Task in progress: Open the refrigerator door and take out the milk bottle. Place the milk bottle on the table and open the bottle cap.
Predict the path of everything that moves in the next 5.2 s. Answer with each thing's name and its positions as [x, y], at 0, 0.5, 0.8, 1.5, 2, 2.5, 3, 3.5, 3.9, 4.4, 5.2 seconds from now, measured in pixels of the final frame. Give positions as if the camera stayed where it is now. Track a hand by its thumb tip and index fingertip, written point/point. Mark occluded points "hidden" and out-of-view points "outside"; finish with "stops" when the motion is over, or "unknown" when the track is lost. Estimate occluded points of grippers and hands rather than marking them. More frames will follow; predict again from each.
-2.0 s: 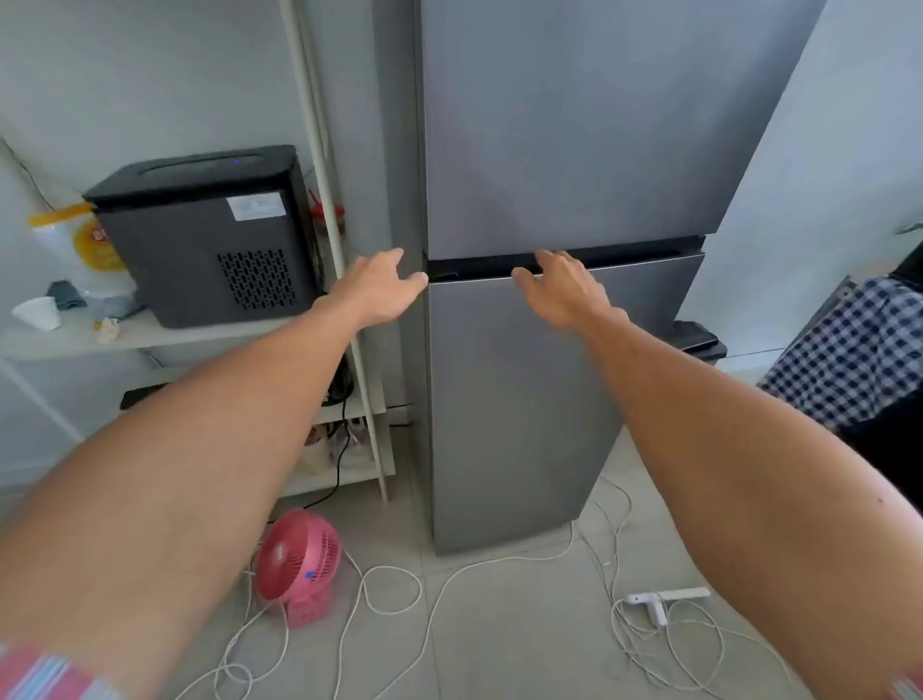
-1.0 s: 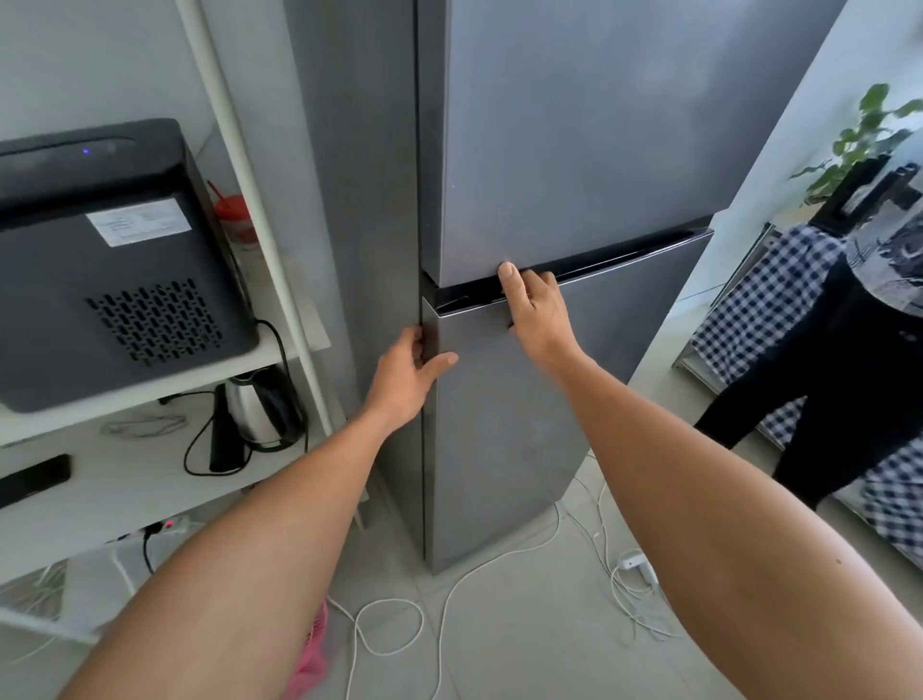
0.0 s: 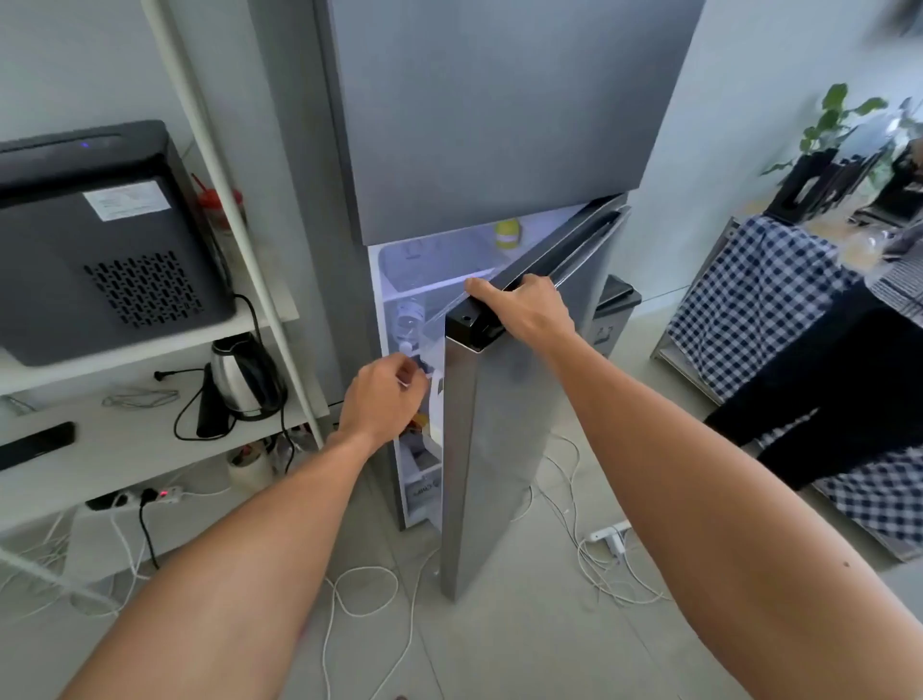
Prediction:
gray lower refrigerator door: [516, 404] [589, 418] [628, 414] [645, 391] [647, 389] [654, 383] [652, 410] [602, 429] [514, 429] [489, 379] [495, 360]
large white plastic milk bottle: hidden hidden [789, 513] [789, 513] [752, 459] [719, 454] [737, 490] [564, 486] [355, 440] [296, 371] [323, 340]
blue bottle cap: hidden hidden [650, 424] [677, 421] [693, 420] [618, 419] [606, 384] [526, 349] [399, 317] [307, 285] [296, 266]
left hand: [421, 373]/[419, 381] [555, 405]/[546, 395] [639, 421]/[630, 420] [696, 444]/[705, 412] [660, 435]/[670, 467] [609, 434]/[625, 445] [587, 406]/[605, 431] [498, 363]/[507, 385] [367, 333]/[386, 362] [286, 305]/[291, 341] [282, 291]/[283, 321]
right hand: [469, 276]/[500, 306] [648, 341]/[675, 354] [770, 356]/[775, 376] [861, 346]/[865, 360] [858, 348]/[864, 368] [857, 347]/[858, 363] [856, 353]/[852, 363] [724, 373]/[729, 379] [510, 356]/[531, 354] [411, 312]/[417, 281] [399, 317]/[395, 293]

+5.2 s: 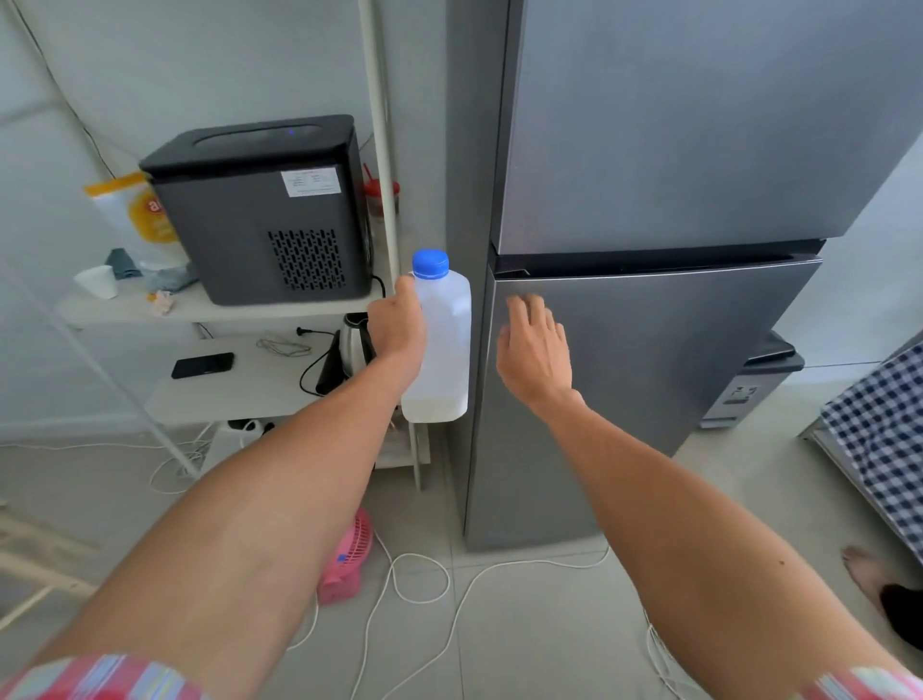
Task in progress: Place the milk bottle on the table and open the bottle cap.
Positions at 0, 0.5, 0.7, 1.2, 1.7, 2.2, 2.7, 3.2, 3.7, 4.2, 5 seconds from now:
large white plastic milk bottle: [437, 341] [434, 337] [450, 339] [591, 415] outside hidden hidden hidden hidden hidden hidden
blue bottle cap: [430, 263] [429, 245] [456, 246] [631, 315] outside hidden hidden hidden hidden hidden hidden
left hand: [412, 284]/[406, 312] [409, 266]/[396, 301] [431, 265]/[420, 301] [593, 330]/[565, 366] outside unknown
right hand: [514, 330]/[515, 305] [466, 354]/[443, 367] [487, 358]/[462, 368] [633, 440]/[601, 448] outside unknown

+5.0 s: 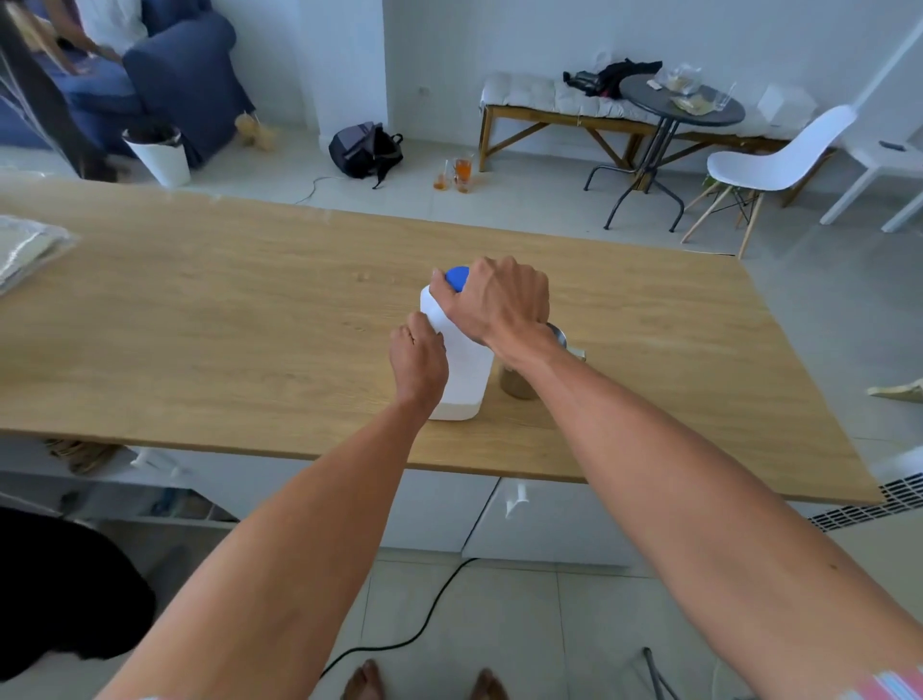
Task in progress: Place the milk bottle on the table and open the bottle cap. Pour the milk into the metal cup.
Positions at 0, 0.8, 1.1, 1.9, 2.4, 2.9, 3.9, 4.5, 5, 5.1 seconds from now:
large white plastic milk bottle: [460, 357] [460, 351] [460, 350] [461, 349] [459, 347] [459, 347] [461, 348] [449, 368] [440, 371] [438, 369]
blue bottle cap: [460, 279] [460, 279] [461, 280] [527, 276] [519, 409] [523, 421] stops
left hand: [422, 326]/[427, 342] [418, 325]/[423, 340] [417, 324]/[426, 340] [417, 326]/[424, 343] [418, 323]/[423, 339] [417, 323]/[427, 342] [427, 312]/[432, 339] [458, 287]/[448, 313] [476, 303]/[464, 331] [478, 305]/[467, 332]
right hand: [440, 267]/[484, 301] [443, 280]/[486, 290] [465, 293]/[467, 277] [502, 280]/[524, 272] [505, 419]/[516, 403] [512, 421]/[527, 407] [555, 376]/[546, 379] [552, 379]/[537, 378] stops

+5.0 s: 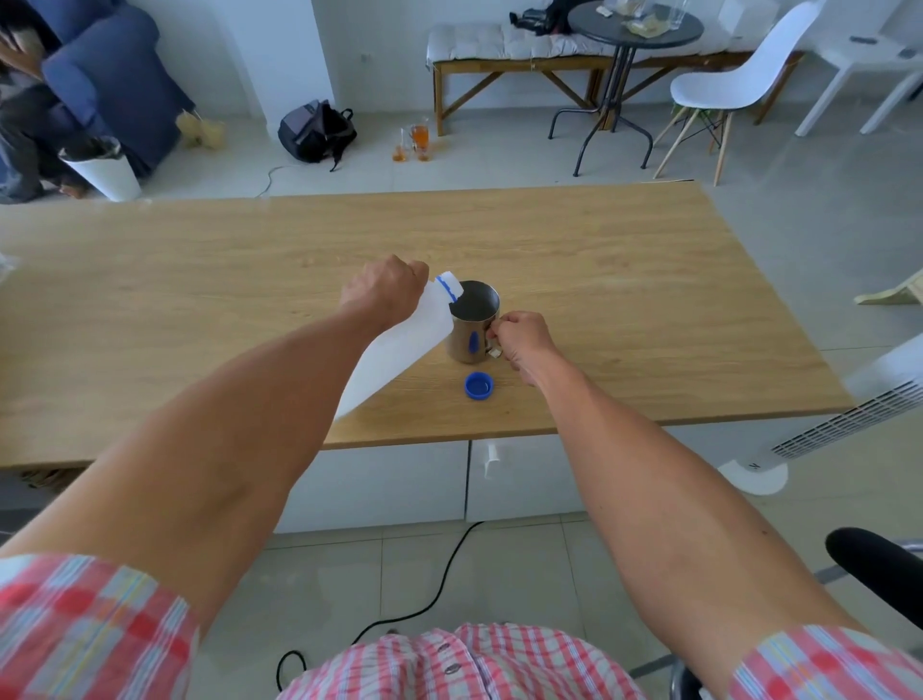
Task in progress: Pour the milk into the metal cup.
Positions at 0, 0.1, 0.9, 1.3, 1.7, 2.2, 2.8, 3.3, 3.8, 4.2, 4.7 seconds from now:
large white plastic milk bottle: [379, 343] [378, 342] [376, 333] [374, 329] [374, 326] stops
left hand: [405, 268]/[397, 298] [409, 270]/[401, 299] [416, 274]/[412, 294] [420, 271]/[413, 289] [424, 268]/[414, 285] stops

